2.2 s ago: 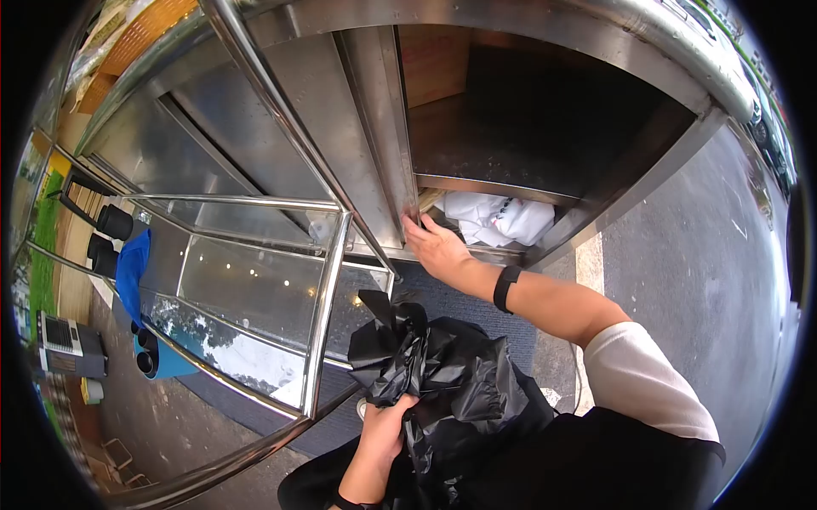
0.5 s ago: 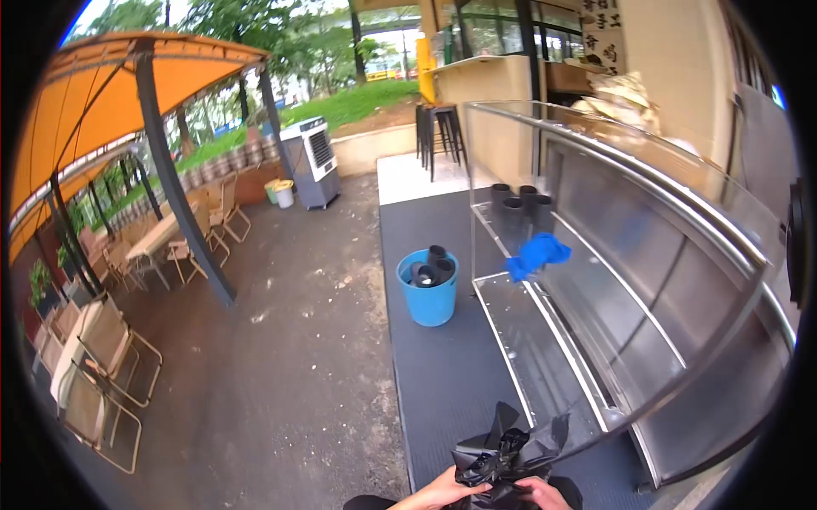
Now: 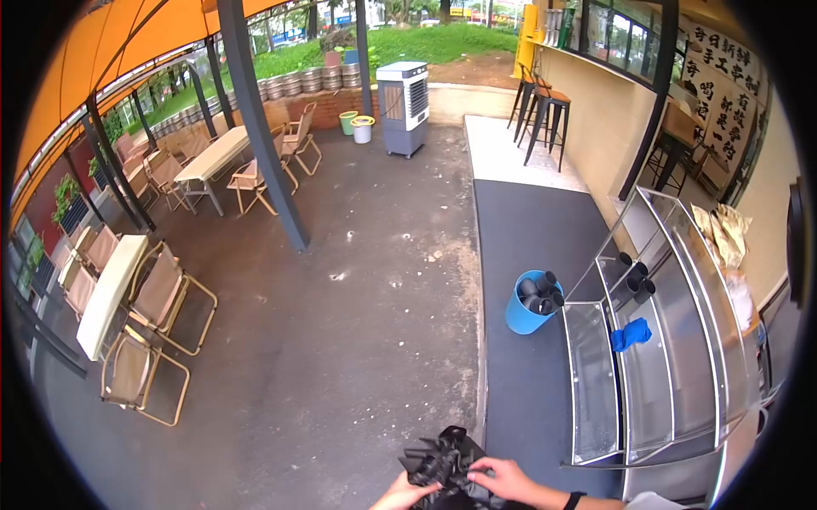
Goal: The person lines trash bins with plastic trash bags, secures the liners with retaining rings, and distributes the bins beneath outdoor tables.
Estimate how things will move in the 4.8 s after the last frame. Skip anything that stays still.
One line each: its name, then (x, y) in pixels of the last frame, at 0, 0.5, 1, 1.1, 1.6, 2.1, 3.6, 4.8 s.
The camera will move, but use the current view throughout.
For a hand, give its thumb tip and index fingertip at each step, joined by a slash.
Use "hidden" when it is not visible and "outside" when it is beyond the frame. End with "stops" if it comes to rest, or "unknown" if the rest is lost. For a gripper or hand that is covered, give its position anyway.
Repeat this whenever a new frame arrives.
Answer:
bunch of black trash bags: (444, 469) (324, 375) (279, 228) (280, 214) (308, 130) (323, 88) (328, 79) (339, 116)
single black trash bag: hidden (427, 340) (359, 189) (350, 173) (354, 112) (349, 97) (351, 77) (361, 119)
left hand: (436, 481)/(430, 466) (311, 373)/(313, 351) (270, 213)/(273, 210) (272, 200)/(272, 198) (303, 123)/(305, 123) (318, 84)/(325, 86) (325, 78)/(323, 80) (344, 118)/(344, 120)
right hand: (469, 476)/(472, 470) (451, 303)/(448, 313) (381, 167)/(384, 175) (369, 150)/(371, 156) (371, 104)/(371, 107) (358, 92)/(365, 95) (362, 73)/(362, 73) (366, 118)/(369, 119)

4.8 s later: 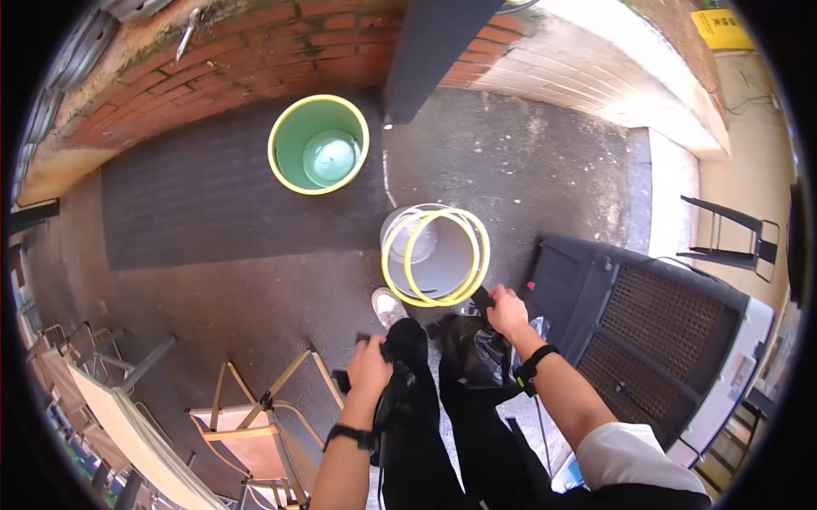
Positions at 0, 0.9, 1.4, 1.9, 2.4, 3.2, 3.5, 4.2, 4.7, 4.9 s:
bunch of black trash bags: (383, 395) (326, 296) (338, 260) (323, 316) (430, 345) (455, 383) (453, 382) (460, 375) (468, 372) (465, 370)
single black trash bag: (479, 347) (471, 331) (474, 314) (492, 281) (536, 278) (488, 337) (484, 340) (487, 308) (503, 317) (500, 317)
yellow retaining ring: (430, 259) (339, 226) (314, 162) (313, 252) stops
yellow retaining ring: (447, 256) (481, 279) (487, 239) (473, 213) stops
left hand: (389, 359)/(380, 341) (304, 261)/(303, 272) (295, 214)/(301, 223) (303, 274)/(302, 283) (443, 348)/(446, 335) (460, 330)/(466, 333) (475, 331)/(472, 326) (479, 333)/(476, 323) (489, 330)/(484, 328) (490, 329)/(487, 324)
right hand: (487, 307)/(494, 295) (499, 294)/(495, 297) (503, 271)/(498, 274) (516, 245)/(523, 247) (549, 307)/(547, 308) (500, 370)/(498, 372) (491, 378)/(497, 374) (493, 340)/(491, 331) (498, 327)/(494, 320) (498, 333)/(491, 329)

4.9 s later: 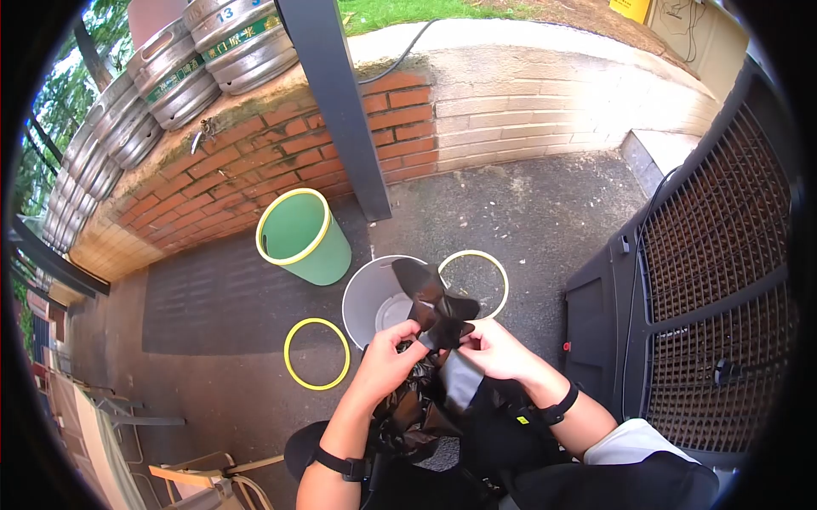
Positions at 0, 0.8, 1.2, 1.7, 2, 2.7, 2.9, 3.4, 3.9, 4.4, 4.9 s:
bunch of black trash bags: (406, 414) (414, 417) (413, 418) (368, 396) (332, 374) (417, 424) (372, 431) (298, 393) (346, 430) (367, 462) (323, 399)
single black trash bag: (444, 325) (436, 328) (442, 323) (450, 292) (456, 301) (447, 282) (416, 332) (379, 273) (382, 287) (379, 329) (380, 304)
left hand: (431, 343)/(431, 341) (422, 339)/(422, 335) (415, 337)/(414, 336) (355, 335)/(347, 336) (350, 340)/(339, 331) (407, 316)/(412, 326) (332, 311)/(337, 321) (316, 344)/(314, 351) (351, 347)/(372, 355) (410, 404)/(422, 422) (310, 347)/(318, 357)
right hand: (450, 353)/(436, 345) (453, 332)/(447, 325) (475, 304)/(470, 307) (573, 246)/(565, 246) (572, 215)/(563, 214) (456, 290)/(498, 243) (481, 268)/(477, 259) (477, 261)/(467, 252) (398, 346)/(393, 340) (385, 346)/(378, 338) (369, 337)/(368, 332)

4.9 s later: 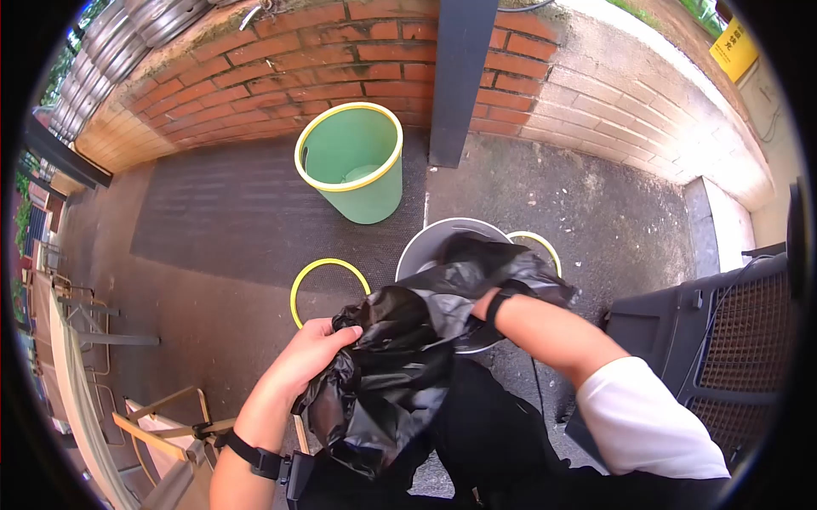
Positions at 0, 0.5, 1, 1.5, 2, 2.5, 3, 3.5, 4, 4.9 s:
bunch of black trash bags: (364, 402) (328, 347) (357, 338) (353, 320) (360, 322) (359, 317) (377, 343) (376, 353) (374, 348) (388, 370)
single black trash bag: (466, 287) (428, 286) (444, 268) (461, 266) (473, 281) (474, 282) (470, 291) (468, 286) (471, 282) (464, 291)
left hand: (361, 328)/(364, 339) (352, 307)/(348, 298) (357, 269)/(351, 273) (383, 308)/(383, 275) (399, 342)/(401, 332) (394, 341)/(397, 333) (418, 364)/(424, 355) (394, 338)/(395, 332) (427, 310)/(420, 280) (414, 318)/(391, 306)
right hand: (422, 314)/(417, 304) (460, 308)/(462, 304) (477, 225)/(481, 217) (523, 258)/(517, 240) (542, 301)/(538, 297) (522, 300)/(522, 292) (521, 329)/(523, 324) (524, 316)/(524, 307) (541, 271)/(539, 263) (445, 325)/(453, 311)

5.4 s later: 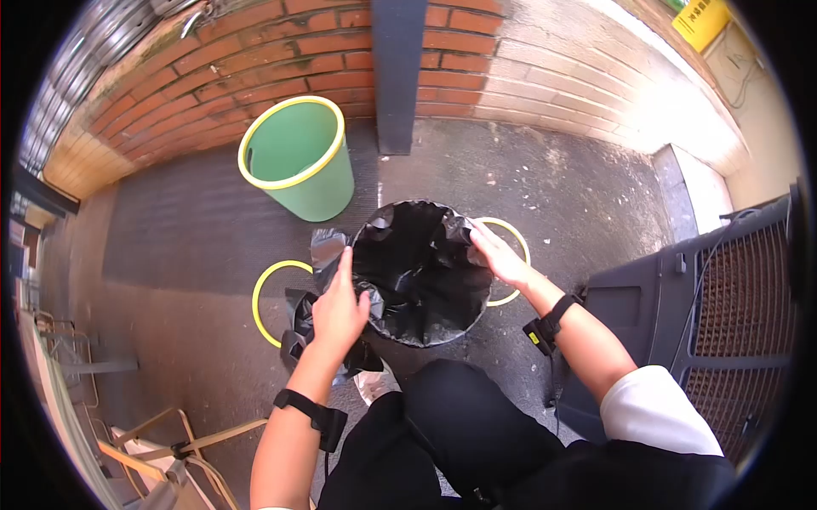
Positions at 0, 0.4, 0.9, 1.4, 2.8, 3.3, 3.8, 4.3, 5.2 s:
bunch of black trash bags: (319, 331) (349, 369) (345, 363) (348, 371) (294, 456) (330, 423) (284, 424) (311, 456) (354, 507)
single black trash bag: (419, 272) (425, 271) (422, 271) (422, 271) (476, 209) (496, 180) stops
gray plastic trash bin: (420, 274) (420, 274) (420, 274) (420, 274) (468, 221) (490, 195) stops
green plastic trash bin: (299, 157) (299, 157) (299, 157) (299, 157) (299, 157) (299, 157) (301, 156) (387, 275) (294, 194)
yellow retaining ring: (492, 261) (492, 262) (516, 226) (422, 271) (480, 208) (500, 181) stops
yellow retaining ring: (291, 142) (291, 142) (291, 142) (291, 142) (291, 142) (291, 142) (292, 144) (383, 275) (383, 184)
left hand: (365, 297)/(342, 250) (354, 297)/(339, 277) (345, 286)/(341, 278) (357, 300)/(353, 307) (138, 420)/(162, 382) (309, 468)/(310, 449) (291, 466)/(291, 453) (291, 485)/(293, 473) (301, 499)/(300, 490)
right hand: (472, 234)/(462, 227) (487, 310)/(489, 302) (506, 288)/(509, 281) (423, 355)/(420, 343) (530, 231)/(529, 246) (387, 198)/(391, 191) (310, 183)/(306, 175) (430, 342)/(430, 338) (367, 203)/(360, 193)

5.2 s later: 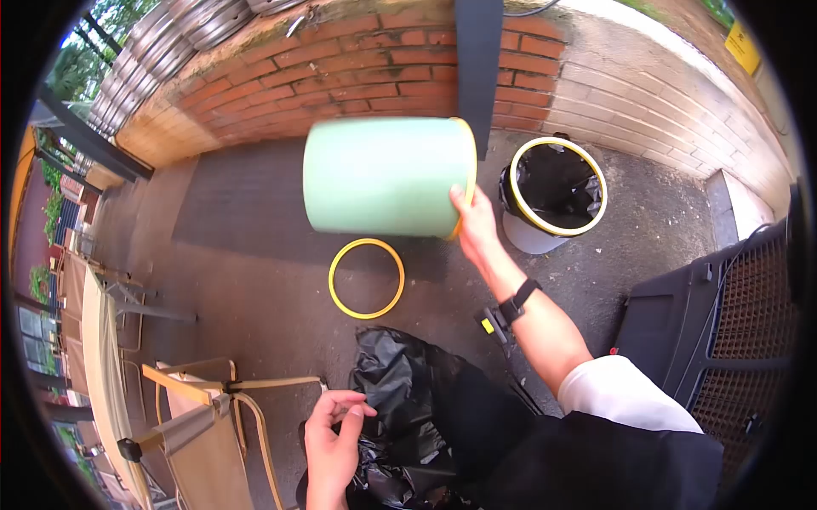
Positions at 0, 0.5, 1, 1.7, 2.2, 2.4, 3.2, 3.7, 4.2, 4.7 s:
bunch of black trash bags: (402, 421) (379, 424) (384, 425) (386, 415) (405, 411) (403, 420) (371, 460) (390, 462) (403, 464) (397, 460)
single black trash bag: hidden hidden hidden hidden hidden hidden (473, 325) (427, 352) (438, 356) (410, 357)
green plastic trash bin: (389, 177) (374, 117) (387, 160) (441, 265) stops
yellow retaining ring: (465, 176) (424, 165) (463, 170) (437, 262) (566, 178) (557, 187) (551, 200) stops
left hand: (359, 407)/(360, 399) (349, 417)/(349, 406) (351, 417)/(351, 406) (355, 417)/(354, 405) (348, 408)/(360, 398) (347, 411)/(352, 403) (278, 392)/(288, 394) (371, 389)/(348, 348) (386, 385)/(379, 384) (368, 394)/(355, 395)
right hand: (454, 186)/(448, 179) (460, 157)/(439, 146) (473, 178)/(458, 166) (460, 323)/(468, 313) (547, 226)/(558, 222) (542, 235)/(551, 219) (511, 288)/(509, 287) (488, 386)/(489, 378) (485, 348)/(480, 304) (461, 332)/(459, 328)

